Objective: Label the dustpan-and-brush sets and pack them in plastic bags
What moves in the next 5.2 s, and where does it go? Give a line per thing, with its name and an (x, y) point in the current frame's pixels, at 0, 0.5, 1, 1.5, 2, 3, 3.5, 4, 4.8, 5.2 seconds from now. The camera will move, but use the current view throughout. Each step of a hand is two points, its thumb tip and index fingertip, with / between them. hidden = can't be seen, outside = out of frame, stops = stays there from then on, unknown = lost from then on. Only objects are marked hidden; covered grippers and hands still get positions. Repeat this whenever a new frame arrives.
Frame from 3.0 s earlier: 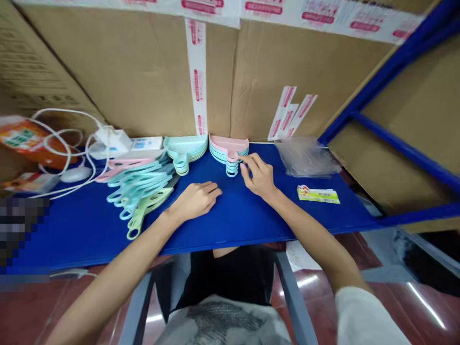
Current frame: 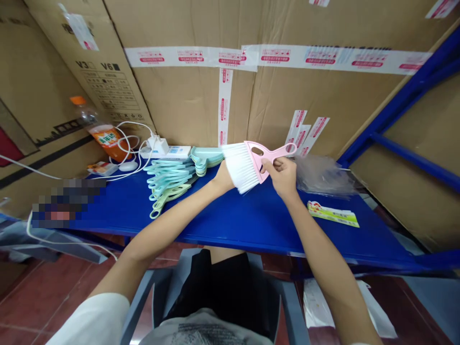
pink hand brush with white bristles: (253, 163) (294, 146) (248, 176) (213, 206) (211, 207) (212, 207) (228, 201) (233, 195) (246, 168) (247, 175)
pink dustpan: hidden (248, 158) (216, 209) (215, 216) (208, 215) (214, 209) (230, 203) (234, 196) (251, 170) (251, 177)
left hand: (245, 169)/(252, 165) (241, 157)/(242, 162) (200, 249)/(209, 249) (212, 252)/(215, 249) (217, 253)/(215, 251) (193, 233)/(190, 237) (202, 209)/(199, 212) (211, 200)/(209, 190) (225, 165)/(226, 161) (228, 171)/(227, 169)
right hand: (265, 157)/(269, 166) (295, 152)/(292, 154) (255, 164)/(254, 168) (222, 205)/(220, 207) (221, 216)/(213, 217) (243, 185)/(239, 169) (237, 178)/(236, 164) (253, 178)/(256, 185) (252, 164)/(257, 156) (249, 174)/(261, 162)

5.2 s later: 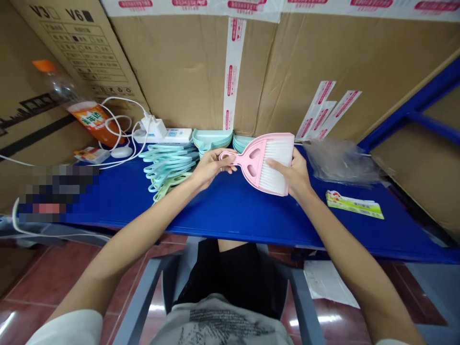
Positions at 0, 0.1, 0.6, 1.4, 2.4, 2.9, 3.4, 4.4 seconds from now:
pink hand brush with white bristles: (262, 163) (261, 164) (262, 166) (266, 166) (266, 167) (266, 167) (269, 167) (260, 178)
pink dustpan: (264, 165) (263, 166) (264, 168) (268, 169) (268, 169) (268, 169) (269, 168) (257, 172)
left hand: (241, 158)/(238, 156) (241, 159)/(238, 157) (243, 166)/(240, 162) (247, 168)/(243, 164) (248, 166)/(243, 165) (247, 168)/(242, 166) (248, 167)/(244, 163) (241, 150)/(237, 166)
right hand: (265, 162)/(277, 147) (264, 162)/(276, 148) (265, 164)/(277, 149) (263, 166)/(284, 148) (263, 167)/(286, 151) (262, 167)/(286, 148) (265, 167)/(289, 146) (269, 171)/(283, 155)

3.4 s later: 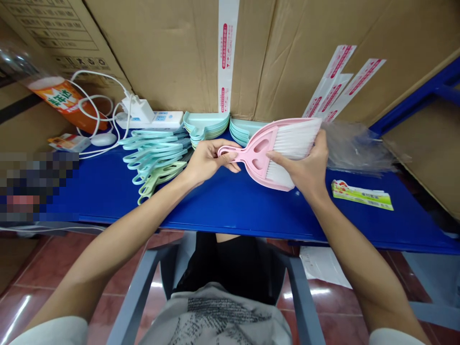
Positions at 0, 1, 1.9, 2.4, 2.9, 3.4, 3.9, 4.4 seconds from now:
pink hand brush with white bristles: (272, 153) (261, 167) (263, 176) (262, 187) (269, 194) (246, 168) (247, 175) (246, 181)
pink dustpan: (272, 155) (257, 159) (259, 181) (260, 191) (264, 199) (247, 171) (247, 179) (247, 185)
left hand: (246, 154)/(242, 150) (238, 133)/(235, 153) (230, 165)/(242, 147) (241, 166)/(242, 157) (241, 165)/(250, 147) (250, 161)/(246, 153) (250, 164)/(238, 171) (253, 168)/(240, 177)
right hand: (267, 154)/(295, 128) (271, 159)/(289, 139) (272, 187)/(268, 192) (253, 180)/(242, 172) (252, 170)/(262, 175) (249, 158)/(250, 154) (246, 155)/(256, 164) (252, 148)/(258, 157)

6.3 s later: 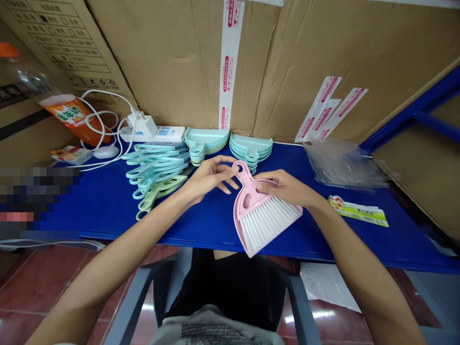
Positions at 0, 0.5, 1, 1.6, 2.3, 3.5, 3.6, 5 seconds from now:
pink hand brush with white bristles: (260, 206) (264, 204) (234, 218) (235, 226) (234, 229) (300, 187) (305, 185) (289, 199)
pink dustpan: (260, 210) (265, 208) (234, 222) (236, 228) (236, 232) (302, 188) (307, 189) (290, 206)
left hand: (246, 170)/(240, 164) (245, 167)/(242, 171) (243, 207)/(246, 200) (242, 210)/(251, 198) (240, 212)/(248, 198) (222, 153)/(226, 153) (222, 154)/(226, 154) (145, 158)/(142, 160)
right hand: (252, 188)/(249, 187) (265, 186)/(266, 180) (257, 166)/(264, 149) (248, 172)/(249, 162) (249, 172)/(250, 164) (316, 211)/(330, 210) (316, 215)/(327, 216) (265, 240)/(259, 248)

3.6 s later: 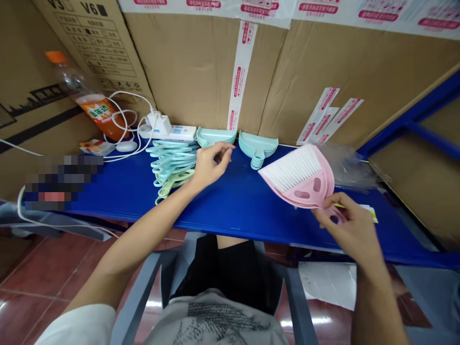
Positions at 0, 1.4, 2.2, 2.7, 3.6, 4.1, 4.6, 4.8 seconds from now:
pink hand brush with white bristles: (302, 180) (291, 194) stops
pink dustpan: (304, 184) (290, 198) stops
light blue hand brush with blue bristles: (176, 146) (176, 147) (253, 121) (295, 137) (294, 142) stops
left hand: (232, 151)/(235, 152) (165, 153)/(161, 155) (239, 121)/(235, 127) (220, 144)/(218, 143) (210, 134)/(208, 132) (204, 125)/(201, 126) (211, 144)/(210, 143) (211, 148)/(211, 146)
right hand: (311, 206)/(321, 208) (267, 225)/(261, 231) (296, 128)/(283, 118) (294, 142)/(295, 137) (289, 144)/(288, 143) stops

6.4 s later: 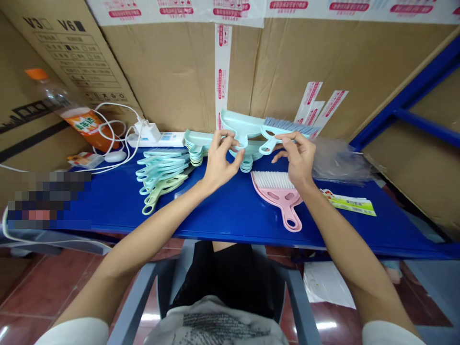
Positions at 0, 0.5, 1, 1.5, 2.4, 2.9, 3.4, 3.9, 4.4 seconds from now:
light blue hand brush with blue bristles: (285, 134) (269, 133) (269, 131) (269, 130) (251, 157) (253, 162) (256, 158) (254, 159) (231, 167)
light blue dustpan: (243, 126) (254, 123) (256, 122) (253, 120) (253, 153) (254, 165) (257, 158) (255, 159) (234, 169)
left hand: (243, 147)/(239, 148) (247, 165)/(244, 169) (254, 170)/(247, 176) (250, 163)/(238, 140) (227, 158)/(226, 151) (233, 164)/(230, 157) (226, 155)/(226, 152) (226, 154)/(223, 153) (208, 169)/(209, 161)
right hand: (282, 136)/(276, 141) (258, 147)/(262, 147) unknown

